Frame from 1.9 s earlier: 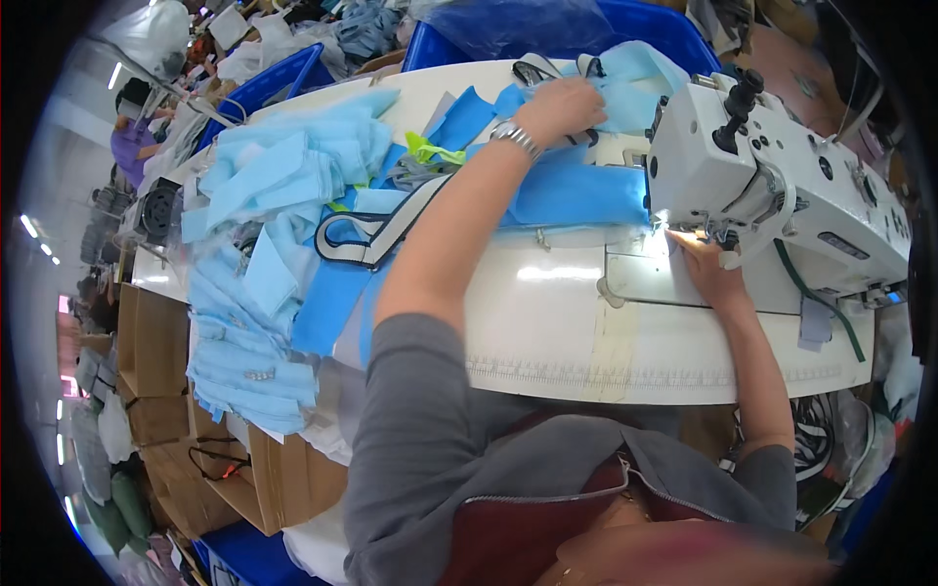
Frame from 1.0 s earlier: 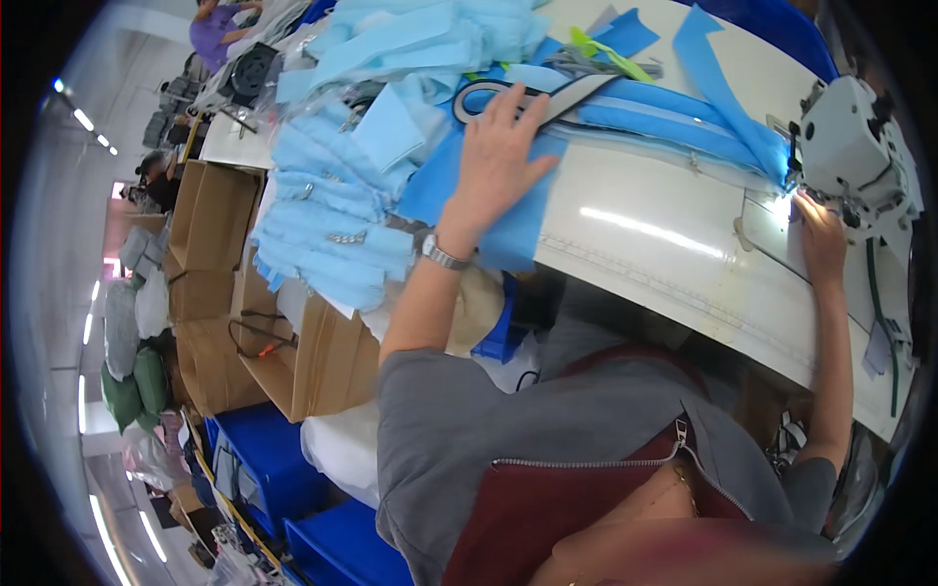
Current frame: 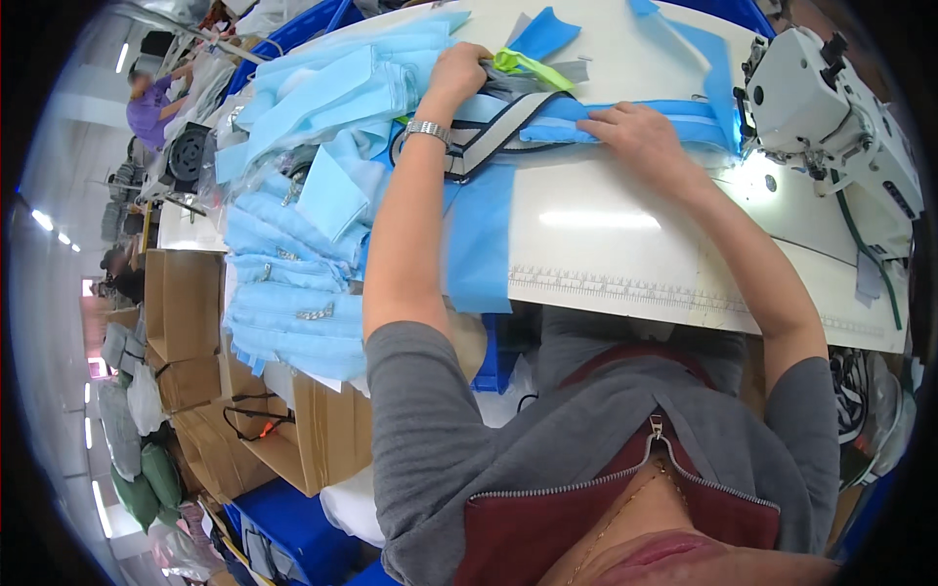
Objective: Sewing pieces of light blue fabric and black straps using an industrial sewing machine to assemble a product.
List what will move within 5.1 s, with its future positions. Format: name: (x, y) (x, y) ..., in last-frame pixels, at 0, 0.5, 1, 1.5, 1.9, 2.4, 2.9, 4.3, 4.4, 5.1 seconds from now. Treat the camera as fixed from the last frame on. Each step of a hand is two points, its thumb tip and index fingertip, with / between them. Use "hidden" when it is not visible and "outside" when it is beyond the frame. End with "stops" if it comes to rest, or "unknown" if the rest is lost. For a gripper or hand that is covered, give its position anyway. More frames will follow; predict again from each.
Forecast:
blue zipper panel with striped strap: (579, 123) (569, 159) stops
bundle of blue fabric strips: (481, 183) (489, 163) (488, 167) (491, 170) (497, 172) (495, 180) (500, 171) stops
gray fabric tie strip: (520, 81) (509, 74) (504, 90) (510, 94) (533, 87) (534, 94) (534, 94) (534, 94) (534, 94) (533, 85)
neon green fabric strip: (545, 73) (538, 64) (556, 74) (551, 67) (539, 72) (522, 58) (557, 11) (567, 43) (566, 42) (561, 48)
neon green fabric strip: (509, 62) (492, 41) (512, 51) (516, 60) (520, 73) (519, 61) (545, 32) (523, 68) (523, 68) (513, 61)
left hand: (478, 72)/(493, 58) (473, 59)/(481, 45) (463, 107)/(467, 106) (500, 82)/(496, 77) (511, 90)/(503, 76) (510, 85)/(501, 75) (508, 88)/(502, 79) (502, 56)/(504, 52) (502, 56)/(503, 52) (495, 51)/(495, 52)
right hand: (601, 146)/(586, 123) (577, 50)/(581, 43) (534, 35)/(538, 46) (546, 49)/(561, 53) (513, 49)/(522, 39) (523, 40)/(517, 34) outside (566, 81)/(554, 75) (569, 83)/(557, 78) (588, 92)/(584, 87)

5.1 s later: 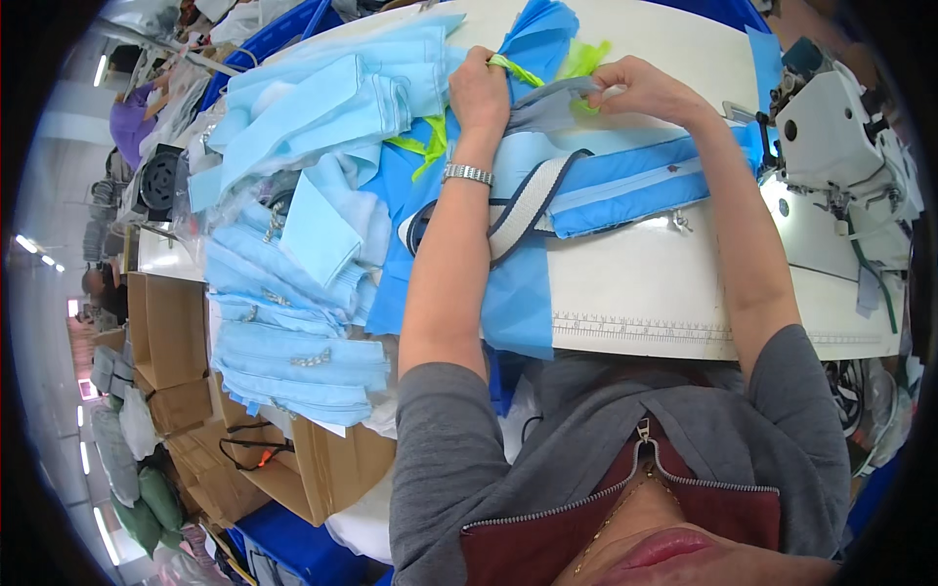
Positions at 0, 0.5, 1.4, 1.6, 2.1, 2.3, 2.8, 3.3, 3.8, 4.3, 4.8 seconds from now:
blue zipper panel with striped strap: (589, 195) (589, 195) (589, 195) (589, 195) (587, 208) (635, 180) (722, 239) (751, 277) stops
light blue fabric strip: (557, 145) (557, 145) (557, 145) (557, 145) (557, 145) (557, 145) (557, 145) (557, 145) (630, 237) (666, 268) (666, 268)
bundle of blue fabric strips: (498, 190) (503, 189) (497, 192) (492, 209) (461, 231) (469, 216) (461, 254) (456, 252) (466, 214) (470, 214) (454, 227)
gray fabric tie strip: (550, 105) (543, 188) stops
neon green fabric strip: (586, 66) (589, 109) (640, 144) stops
neon green fabric strip: (516, 70) (516, 67) (516, 69) (514, 60) (550, 84) stops
left hand: (495, 59)/(494, 59) (496, 60)/(495, 57) (504, 55)/(495, 62) (494, 44)/(480, 30) (531, 315)/(509, 283) (528, 306)/(516, 283) (518, 307)/(512, 295) (464, 295)/(460, 271) (430, 286)/(441, 250) (413, 244)/(420, 222) (413, 232)/(415, 204)
right hand: (600, 108)/(595, 102) (623, 121)/(608, 121) (547, 73)/(526, 64) (543, 75)/(523, 59) (554, 150)/(527, 115) (571, 190)/(535, 173) (718, 244)/(688, 239) (670, 252)/(653, 231) (655, 224)/(639, 219) (550, 256)/(524, 248) (483, 254)/(454, 230)

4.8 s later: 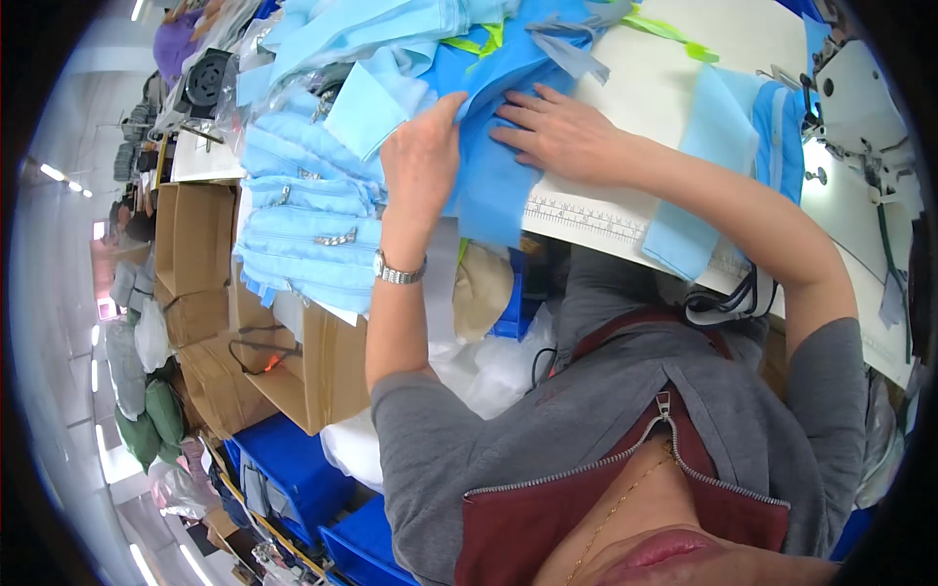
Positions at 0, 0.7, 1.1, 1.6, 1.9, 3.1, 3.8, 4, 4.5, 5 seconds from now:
bundle of blue fabric strips: (498, 117) (525, 93) (525, 106) stops
gray fabric tie strip: (572, 41) (562, 42) (559, 68) (550, 70) (545, 86) (577, 83) (563, 57) (559, 59) (561, 62) (560, 68)
left hand: (457, 122)/(463, 97) (524, 118)/(519, 93) (534, 63)/(539, 30) (532, 62)/(533, 39) (530, 61)/(525, 32) (553, 78)/(563, 55) (544, 56)/(532, 50) (518, 48)/(500, 46) (541, 60)/(541, 41) (556, 106)/(541, 82)
right hand: (523, 157)/(497, 130) (572, 61)/(564, 51) (580, 52)/(571, 41) (583, 64)/(583, 58) (570, 72)/(569, 72) (575, 41)/(580, 51) (618, 71)/(613, 68) (632, 79)/(630, 76) (569, 36)/(558, 25) (561, 42)/(551, 29)

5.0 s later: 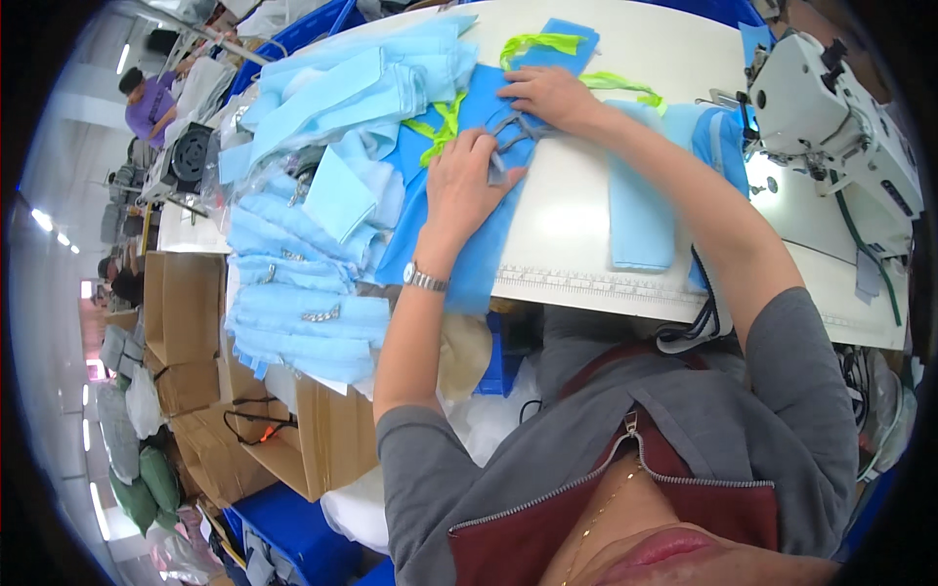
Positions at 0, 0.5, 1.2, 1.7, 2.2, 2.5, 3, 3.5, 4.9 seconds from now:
gray fabric tie strip: (513, 135) (506, 136) (509, 152) (492, 141) (494, 130) (494, 132) (514, 144) (464, 127) (498, 134)
left hand: (512, 172)/(496, 151) (492, 148)/(490, 137) (493, 144)/(494, 129) (435, 123)/(434, 121) (441, 82)/(476, 90) (449, 76)/(488, 88) (503, 109)/(503, 117) (516, 136)/(512, 127) (500, 130)/(501, 134)
right hand: (513, 107)/(503, 96) (549, 134)/(545, 123) (546, 167)/(540, 158) (567, 152)/(534, 137) (574, 155)/(538, 138) (575, 151)/(540, 136) (589, 150)/(554, 135) (492, 113)/(475, 102) (505, 134)/(501, 137)

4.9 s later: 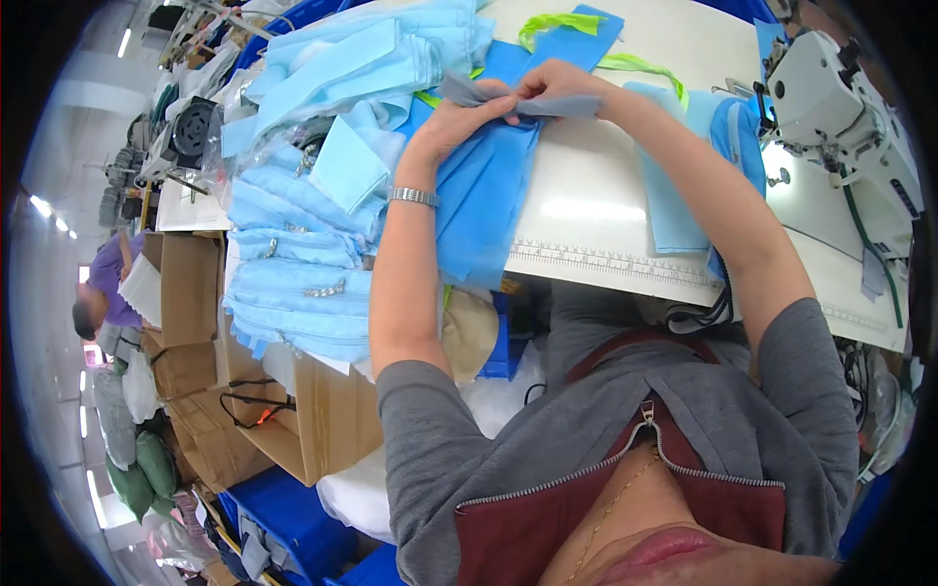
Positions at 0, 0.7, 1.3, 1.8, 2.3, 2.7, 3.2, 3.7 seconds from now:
blue zipper panel with striped strap: (736, 161) (736, 161) (736, 161) (736, 161) (736, 161) (736, 161) (701, 193) (683, 142)
light blue fabric strip: (674, 179) (674, 179) (674, 179) (674, 179) (674, 179) (674, 179) (715, 144) (714, 138)
bundle of blue fabric strips: (495, 154) (495, 154) (491, 138) (494, 119) (624, 89) stops
gray fabric tie strip: (520, 104) (512, 111) (518, 148) stops
left hand: (519, 104)/(518, 108) (507, 104)/(504, 92) (544, 186)/(531, 136) (486, 183)/(502, 149) (641, 242)/(669, 218) (699, 230)/(732, 224) (692, 199)/(709, 213) (701, 118)/(710, 125)
right hand: (522, 110)/(517, 112) (521, 95)/(516, 99) (569, 79)/(555, 70) (572, 105)/(548, 93) (756, 300)/(752, 284) (769, 297)/(765, 286) (763, 293)/(758, 282) (763, 266)/(758, 250)

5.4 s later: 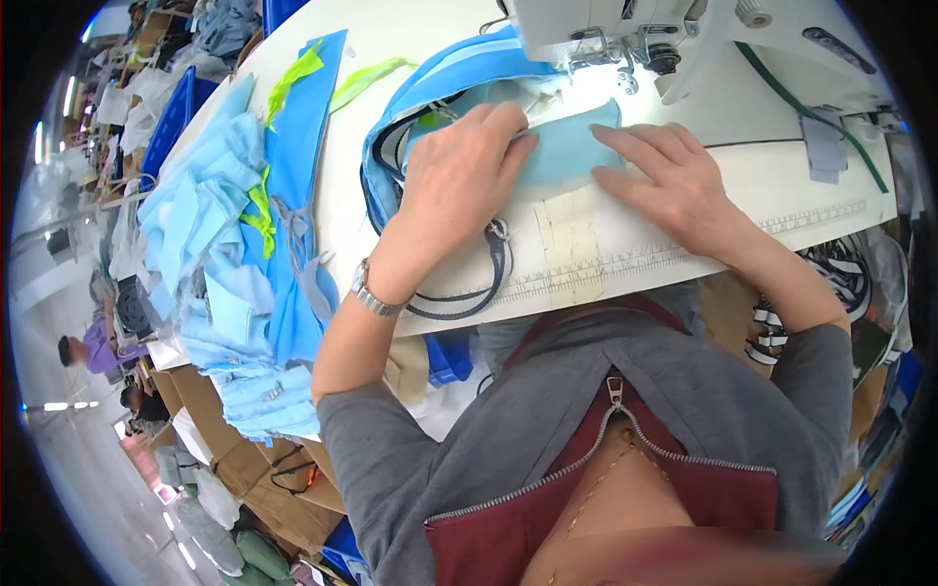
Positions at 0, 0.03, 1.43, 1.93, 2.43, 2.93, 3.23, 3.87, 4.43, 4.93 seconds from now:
blue zipper panel with striped strap: (396, 125) (396, 125) (396, 125) (396, 125) (396, 125) (379, 169) (379, 166) (368, 149) (394, 61) (396, 87)
light blue fabric strip: (557, 149) (557, 149) (546, 159) (554, 156) (520, 161) (520, 146) (515, 146) (508, 150) (511, 153) (516, 154)
left hand: (525, 142)/(510, 140) (524, 148)/(509, 146) (521, 155)/(508, 142) (536, 157)/(537, 117) (397, 210)/(415, 184) (416, 258)/(430, 235) (406, 275)/(419, 264) (351, 207)/(340, 195) outside/(308, 3) (337, 55)/(341, 32)
right hand: (630, 192)/(604, 167) (634, 189)/(609, 163) (604, 150)/(602, 138) (609, 168)/(595, 143) (614, 160)/(593, 133) (619, 147)/(597, 123) (615, 147)/(593, 123) (609, 148)/(589, 125) (607, 157)/(591, 135) (605, 156)/(590, 134)

